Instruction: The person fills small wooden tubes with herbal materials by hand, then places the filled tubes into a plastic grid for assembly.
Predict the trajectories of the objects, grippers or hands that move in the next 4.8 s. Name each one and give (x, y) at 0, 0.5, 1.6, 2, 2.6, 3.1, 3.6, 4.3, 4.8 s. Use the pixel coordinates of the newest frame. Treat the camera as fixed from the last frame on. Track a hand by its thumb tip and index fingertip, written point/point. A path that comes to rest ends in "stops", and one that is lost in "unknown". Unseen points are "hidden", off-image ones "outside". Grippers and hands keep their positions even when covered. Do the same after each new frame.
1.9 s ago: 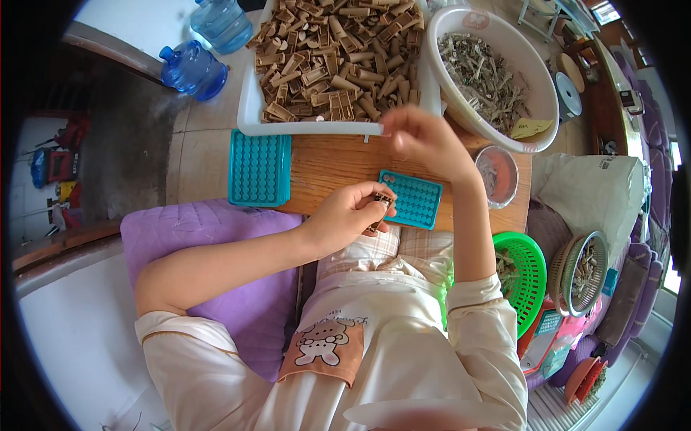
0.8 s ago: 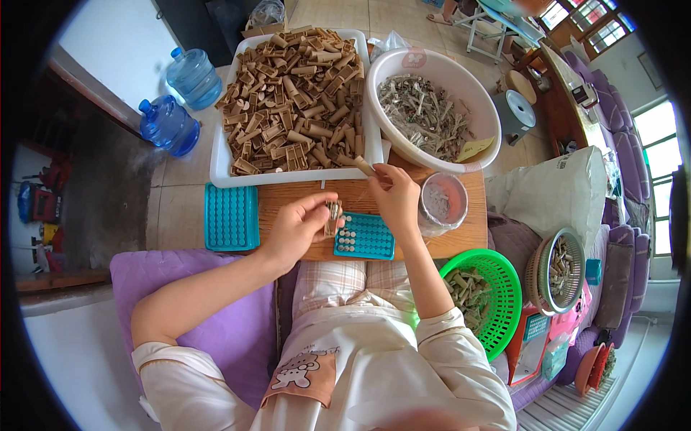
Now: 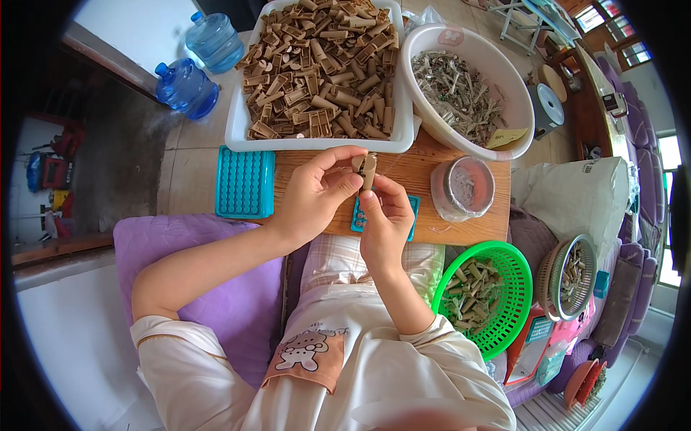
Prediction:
brown plastic half-tube shell: (360, 168) (364, 172) (371, 205) (372, 210) (373, 214) (373, 212) (365, 201) (355, 187) (352, 185)
brown plastic half-tube shell: (369, 172) (374, 173) (377, 205) (378, 210) (378, 214) (380, 212) (370, 201) (358, 187) (355, 185)
small circuit board with silver wire bundle: hidden hidden (348, 178) (351, 179) (356, 177) (358, 174) (362, 221) (367, 277) hidden
left hand: (361, 178)/(365, 153) (367, 186)/(367, 158) (380, 223)/(378, 196) (380, 231)/(379, 200) (382, 234)/(384, 201) (378, 234)/(385, 196) (362, 176)/(364, 185) (348, 166)/(368, 178) (342, 168)/(361, 178)
right hand: (365, 192)/(373, 176) (364, 196)/(374, 181) (338, 214)/(338, 216) (338, 215)/(338, 215) (341, 215)/(341, 215) (342, 216)/(342, 209) (352, 200)/(336, 217) (371, 186)/(346, 206) (372, 184)/(350, 210)

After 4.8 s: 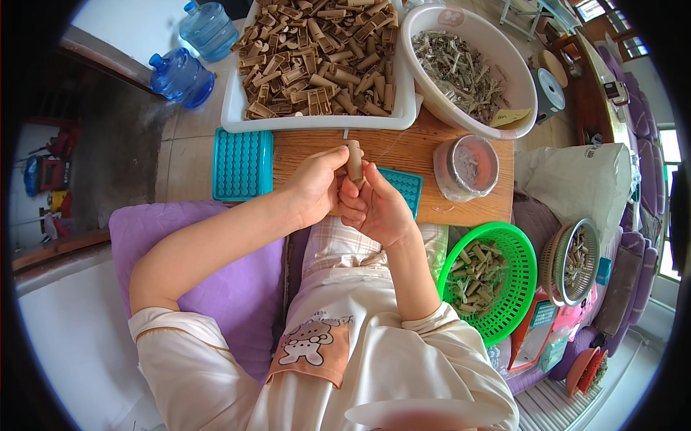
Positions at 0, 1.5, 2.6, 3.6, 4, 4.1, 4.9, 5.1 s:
brown plastic half-tube shell: (353, 163) (369, 190) (363, 188) (350, 173) (351, 170) (357, 168) (466, 230) hidden
brown plastic half-tube shell: (356, 163) (372, 190) (365, 188) (352, 174) (353, 171) (360, 169) (468, 230) hidden
left hand: (342, 146)/(363, 155) (363, 175)/(380, 182) (358, 172)/(374, 178) (347, 158)/(360, 169) (355, 157)/(363, 161) (359, 159)/(372, 157) (355, 187)/(343, 184) (351, 187)/(327, 192)
right hand: (374, 161)/(352, 188) (407, 178)/(409, 175) (381, 180)/(382, 178) (366, 167)/(366, 160) (368, 181)/(372, 166) (360, 189)/(359, 177) (462, 246)/(457, 252) (491, 291)/(493, 288)

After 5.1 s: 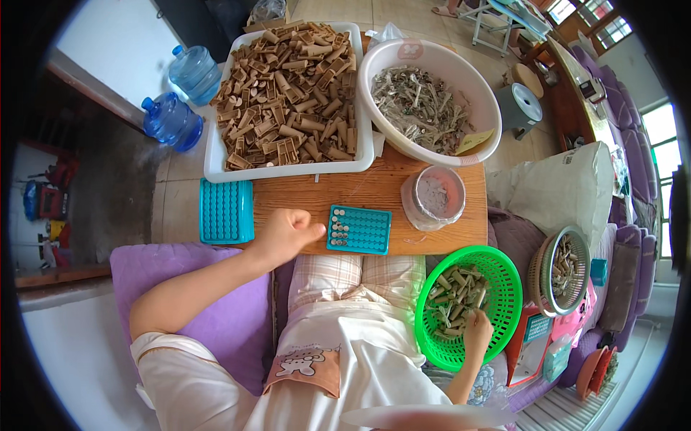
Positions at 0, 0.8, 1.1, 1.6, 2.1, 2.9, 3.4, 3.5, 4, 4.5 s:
brown plastic half-tube shell: hidden (327, 93) (315, 158) (326, 208) (252, 269) (285, 243) (324, 213) (327, 221) (328, 242) (335, 227)
small circuit board with silver wire bundle: hidden hidden hidden hidden hidden (453, 106) (353, 211) (336, 220) (339, 246) (336, 229)
left hand: (318, 228)/(297, 234) (288, 259)/(291, 255) (318, 205)/(317, 195) (327, 218)/(328, 219) (263, 289)/(268, 287) (307, 277)/(311, 272) (330, 229)/(335, 200) (331, 240)/(336, 207) (333, 263)/(341, 231) (330, 230)/(348, 213)
right hand: (473, 314)/(476, 311) (334, 83)/(338, 79) (330, 161)/(332, 157) (337, 201)/(333, 204) (408, 90)/(405, 84) (463, 100)/(457, 99) (357, 217)/(359, 206) (343, 229)/(348, 221) (342, 258)/(346, 255) (343, 250)/(340, 238)

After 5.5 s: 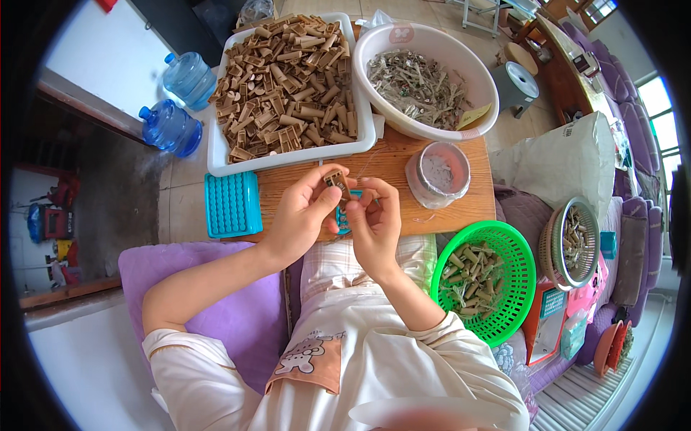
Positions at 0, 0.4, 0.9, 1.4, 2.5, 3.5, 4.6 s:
brown plastic half-tube shell: (338, 186) (340, 182) (344, 181) (338, 188) (323, 229) (316, 209) (319, 207)
small circuit board with silver wire bundle: (339, 186) (341, 181) (344, 180) (339, 192) (324, 221) (315, 199) (319, 198)
left hand: (341, 188)/(348, 172) (340, 181)/(345, 161) (335, 173)/(352, 161) (342, 196)/(347, 183) (322, 219)/(330, 213) (320, 208)/(325, 189) (319, 203)/(326, 192)
right hand: (350, 204)/(361, 184) (355, 203)/(369, 182) (352, 204)/(356, 176) (336, 198)/(341, 180) (362, 202)/(362, 190) (330, 209)/(327, 199) (350, 198)/(347, 191)

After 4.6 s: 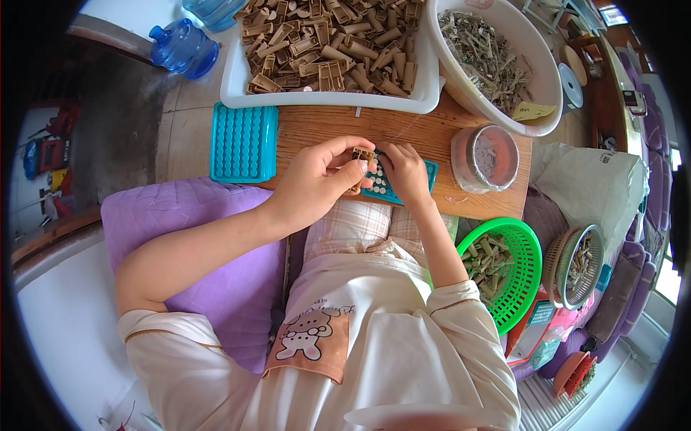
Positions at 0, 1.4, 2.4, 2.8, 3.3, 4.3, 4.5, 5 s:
brown plastic half-tube shell: (361, 169) (365, 170) (361, 173) (371, 173) (367, 188) (366, 194) stops
brown plastic half-tube shell: hidden hidden hidden hidden hidden hidden (327, 35) (405, 105)
small circuit board with silver wire bundle: (364, 157) (366, 166) (364, 163) (373, 167) (369, 187) hidden hidden hidden
silver button battery: (379, 168) (391, 161) hidden hidden hidden hidden hidden hidden
left hand: (364, 165)/(372, 151) (368, 176)/(376, 162) (361, 167)/(377, 163) (370, 175)/(383, 163) (366, 198)/(373, 184) (379, 196)/(383, 193) (380, 200)/(383, 195) (373, 187)/(383, 181)
right hand: (385, 156)/(383, 148) (397, 166)/(400, 154) (380, 161)/(380, 151) (385, 177)/(397, 172) (379, 196)/(382, 179) (327, 49)/(323, 37) (328, 43)/(336, 36) (405, 117)/(398, 96)

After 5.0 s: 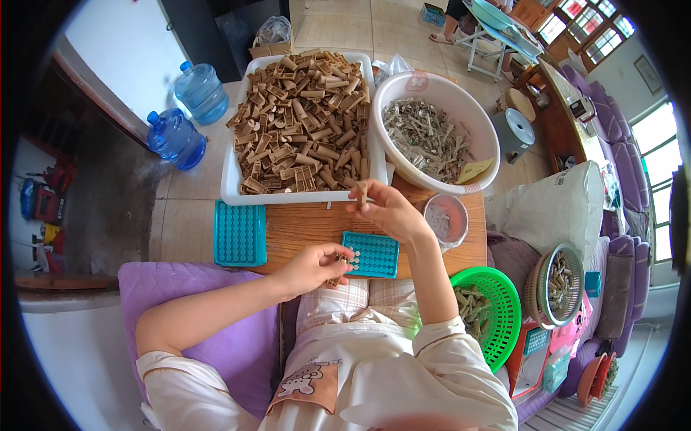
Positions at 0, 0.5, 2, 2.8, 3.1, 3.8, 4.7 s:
brown plastic half-tube shell: (338, 268) (334, 240) (328, 236) (340, 260) (336, 261) (339, 261) (337, 255)
brown plastic half-tube shell: (362, 196) (372, 220) (334, 236) (343, 260) (339, 262) (341, 261) (338, 255)
small circuit board with silver wire bundle: hidden (334, 234) (290, 221) hidden hidden hidden hidden
left hand: (346, 262)/(353, 257) (328, 231)/(339, 224) (342, 243)/(336, 228) (336, 251)/(350, 257) (341, 265)/(349, 257) (340, 251)/(351, 249) (332, 243)/(347, 253)
right hand: (362, 206)/(356, 190) (376, 231)/(371, 217) (308, 251)/(308, 247) (458, 221)/(457, 215) (442, 216)/(441, 216) (431, 226)/(427, 220) (353, 250)/(352, 243)

